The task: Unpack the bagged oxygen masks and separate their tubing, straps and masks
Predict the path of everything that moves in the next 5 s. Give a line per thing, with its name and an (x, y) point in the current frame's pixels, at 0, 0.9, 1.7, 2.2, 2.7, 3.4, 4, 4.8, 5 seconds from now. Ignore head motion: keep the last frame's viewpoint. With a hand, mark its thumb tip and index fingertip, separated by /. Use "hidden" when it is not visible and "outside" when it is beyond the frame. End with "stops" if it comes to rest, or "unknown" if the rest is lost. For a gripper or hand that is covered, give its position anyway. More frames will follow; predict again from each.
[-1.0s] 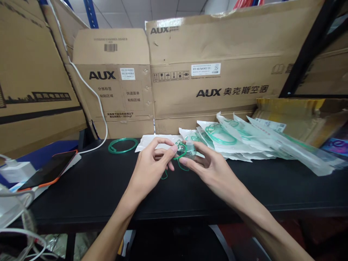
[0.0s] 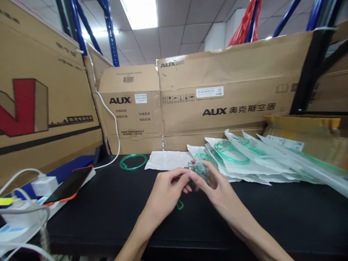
clear oxygen mask with green strap: (197, 173) (204, 176) (208, 181) (203, 196) (195, 202) (199, 200) (198, 198) (197, 191) (195, 191)
coiled green tubing: (134, 162) (137, 173) (178, 200) (179, 197) (175, 196) (179, 194) (178, 193) (177, 196) (177, 197)
left hand: (192, 173)/(199, 177) (147, 191)/(148, 185) (187, 228)/(201, 217) (180, 222)/(175, 217) (176, 207)/(171, 204) (175, 202)/(170, 202) (178, 194)/(175, 196) (181, 184)/(180, 187) (181, 182)/(180, 186)
right hand: (192, 173)/(191, 163) (195, 177)/(193, 165) (200, 187)/(195, 171) (195, 208)/(191, 187) (190, 208)/(187, 202) (189, 207)/(186, 199) (188, 206)/(187, 197) (190, 189)/(194, 199) (190, 188)/(196, 200)

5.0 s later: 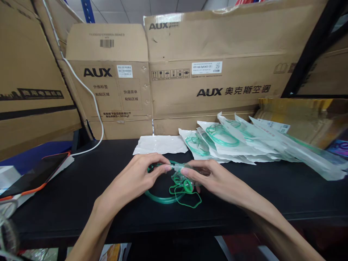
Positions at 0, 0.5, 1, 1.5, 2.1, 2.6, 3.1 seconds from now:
clear oxygen mask with green strap: (186, 174) (184, 172) (184, 169) (187, 172) (185, 170) (182, 171) (176, 174)
coiled green tubing: (165, 183) (163, 183) (165, 184) (165, 187) (166, 187) (167, 189) (166, 192)
left hand: (171, 165)/(170, 169) (165, 165)/(167, 174) (166, 163)/(163, 177) (171, 168)/(174, 168) (168, 162)/(173, 162) (164, 161)/(170, 166) (164, 161)/(165, 172)
right hand: (181, 172)/(187, 183) (177, 172)/(177, 169) (176, 173)/(174, 158) (183, 174)/(178, 167) (179, 170)/(183, 175) (176, 169)/(179, 175) (174, 176)/(168, 157)

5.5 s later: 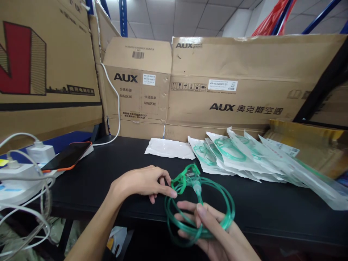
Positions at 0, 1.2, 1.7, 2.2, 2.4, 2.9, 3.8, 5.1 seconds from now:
clear oxygen mask with green strap: (190, 176) (199, 154) (209, 157) (235, 149) (239, 149) (237, 149) (207, 185) (200, 186)
coiled green tubing: hidden (197, 176) (205, 178) (232, 168) (233, 167) (232, 171) (215, 219) (212, 215)
white and clear mask bag: (170, 149) (170, 149) (170, 149) (176, 148) (173, 152) (176, 162) (170, 165) (178, 175)
left hand: (179, 195)/(170, 190) (184, 169)/(186, 174) (196, 174)/(199, 175) (179, 163)/(179, 158) (171, 168)/(169, 164) (186, 185)/(185, 173) (183, 168)/(179, 176) (200, 186)/(206, 183)

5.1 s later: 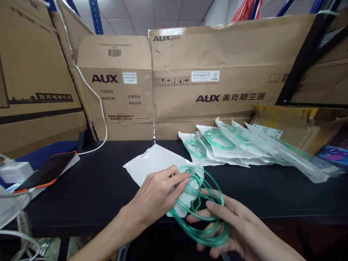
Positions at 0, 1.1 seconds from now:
clear oxygen mask with green strap: (188, 181) (170, 166)
coiled green tubing: (200, 208) (170, 176)
white and clear mask bag: (160, 174) (177, 179)
left hand: (186, 181)/(193, 177) (210, 201)/(213, 191)
right hand: (200, 198)/(194, 191) (191, 198)/(184, 179)

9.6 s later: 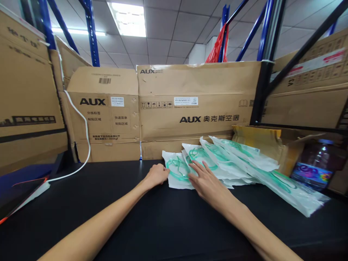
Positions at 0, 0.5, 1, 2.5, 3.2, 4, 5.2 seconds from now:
white and clear mask bag: (178, 170) (144, 205) (147, 203) (147, 187) (152, 168) stops
oxygen mask with green tubing and strap: (178, 169) (139, 199) (138, 201) (191, 205) (181, 211) (149, 215) (135, 220)
left hand: (171, 174)/(167, 175) (135, 201)/(117, 233) (136, 181)/(140, 173) (129, 186)/(135, 173) (163, 177)/(163, 168) (151, 200)/(149, 184) (135, 217)/(149, 216)
right hand: (193, 178)/(189, 180) (187, 220)/(177, 221) (169, 228)/(158, 205) (224, 219)/(211, 206) (215, 223)/(203, 211) (169, 196)/(162, 188) (149, 195)/(144, 199)

